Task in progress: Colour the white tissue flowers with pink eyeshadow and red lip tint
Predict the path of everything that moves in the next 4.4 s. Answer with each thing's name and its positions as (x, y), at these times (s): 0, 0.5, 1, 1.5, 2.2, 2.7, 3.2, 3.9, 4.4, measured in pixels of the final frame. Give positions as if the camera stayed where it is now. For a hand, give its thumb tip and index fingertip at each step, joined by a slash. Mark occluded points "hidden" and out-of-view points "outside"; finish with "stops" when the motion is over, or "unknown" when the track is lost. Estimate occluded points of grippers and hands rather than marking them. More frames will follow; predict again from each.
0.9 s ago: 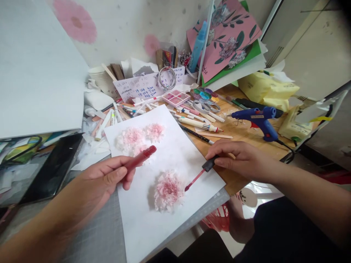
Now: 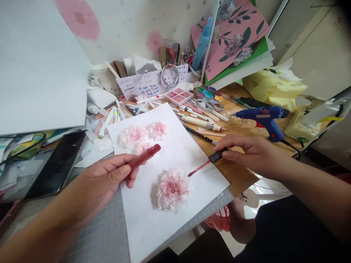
red lip tint tube: (143, 157) (144, 157) (143, 159) (144, 160) (144, 160) (143, 160) (143, 160) (152, 170) (153, 183)
lip tint applicator wand with black cap: (210, 161) (211, 163) (202, 170) (202, 165) (201, 163) (200, 164) (208, 164) (205, 151) (177, 179)
left hand: (137, 166)/(143, 166) (137, 164)/(143, 167) (134, 165)/(141, 170) (134, 164)/(142, 169) (134, 163)/(142, 169) (136, 165)/(135, 179) (131, 163)/(132, 180) (141, 176)/(150, 175) (149, 190)/(158, 188)
right hand: (219, 155)/(215, 154) (220, 154)/(215, 156) (215, 158)/(210, 159) (211, 157)/(207, 159) (211, 155)/(208, 157) (210, 153)/(206, 155) (217, 154)/(213, 155) (225, 143)/(218, 142) (192, 178)/(186, 172)

